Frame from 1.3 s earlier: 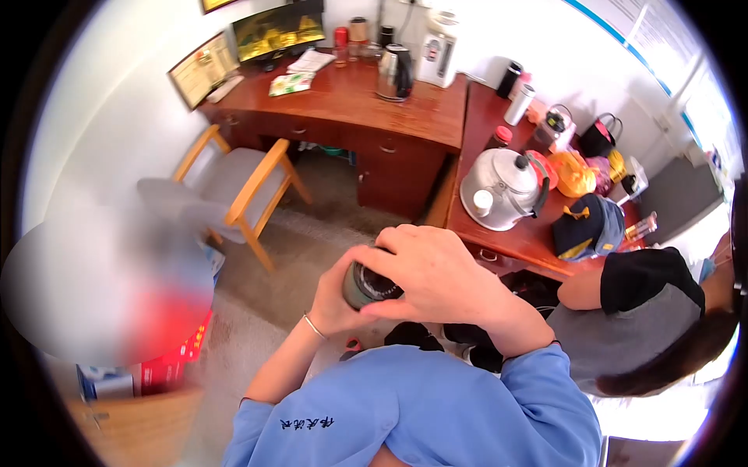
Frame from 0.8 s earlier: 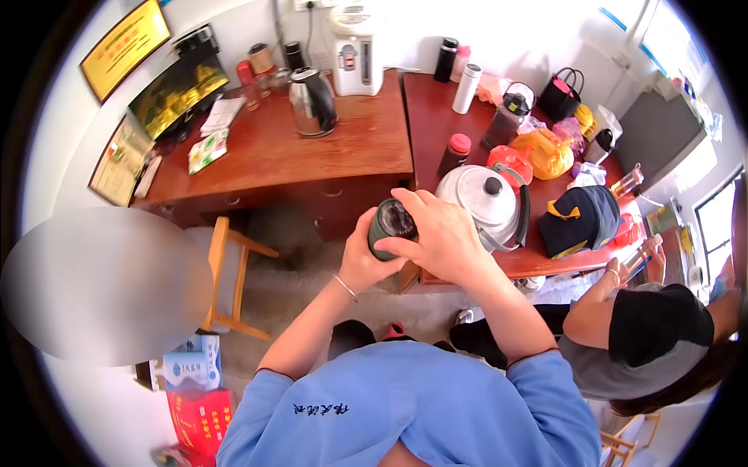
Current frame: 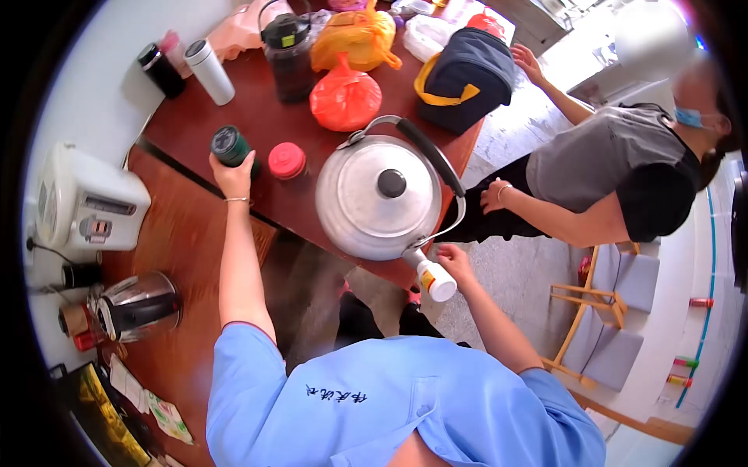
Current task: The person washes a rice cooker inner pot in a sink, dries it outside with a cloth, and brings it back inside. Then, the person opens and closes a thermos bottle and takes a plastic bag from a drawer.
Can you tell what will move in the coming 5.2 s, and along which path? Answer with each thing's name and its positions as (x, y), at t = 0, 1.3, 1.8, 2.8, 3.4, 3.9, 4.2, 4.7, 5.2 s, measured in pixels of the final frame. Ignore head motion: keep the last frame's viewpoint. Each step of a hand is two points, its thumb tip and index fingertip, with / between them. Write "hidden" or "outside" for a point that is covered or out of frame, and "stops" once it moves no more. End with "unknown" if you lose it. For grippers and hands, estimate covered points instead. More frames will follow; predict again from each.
wooden desk drawer: hidden (447, 236) (474, 247) (426, 219) (426, 219) (426, 219) (426, 219) (426, 219) hidden
clear plastic bag: hidden hidden (466, 245) (506, 235) (506, 217) (550, 202) (596, 198) (610, 162) (609, 101)
left hand: (252, 148)/(224, 143) (453, 280)/(450, 271) (454, 277)/(450, 266) (488, 232)/(489, 236) (485, 210)/(490, 211) (534, 191)/(534, 197) (596, 184)/(592, 177) (603, 153)/(601, 153) (608, 101)/(605, 103)
right hand: (440, 254)/(440, 244) (463, 252)/(460, 239) (488, 247)/(485, 247) (520, 205)/(519, 209) (495, 210)/(485, 205) (562, 197)/(554, 191) (601, 201)/(598, 195) (617, 170)/(617, 163) (614, 104)/(612, 97)

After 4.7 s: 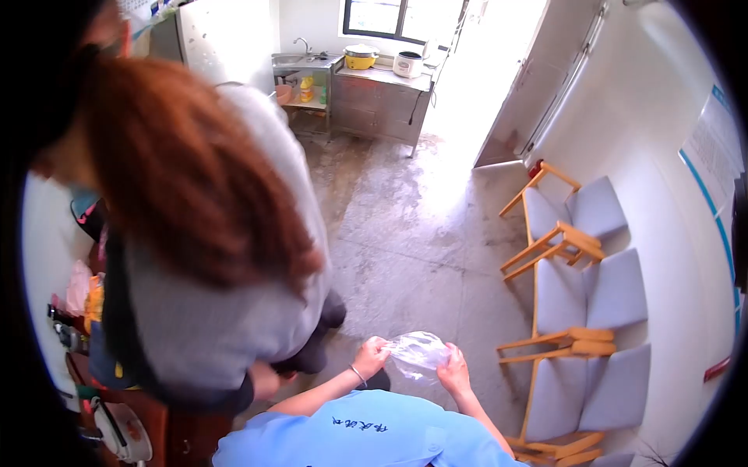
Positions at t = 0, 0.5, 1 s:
clear plastic bag: (417, 354) (420, 209) (392, 137)
left hand: (390, 348)/(391, 345) (408, 214)/(404, 222) (379, 144)/(377, 153)
right hand: (440, 361)/(444, 344) (440, 203)/(434, 190) (404, 136)/(393, 129)

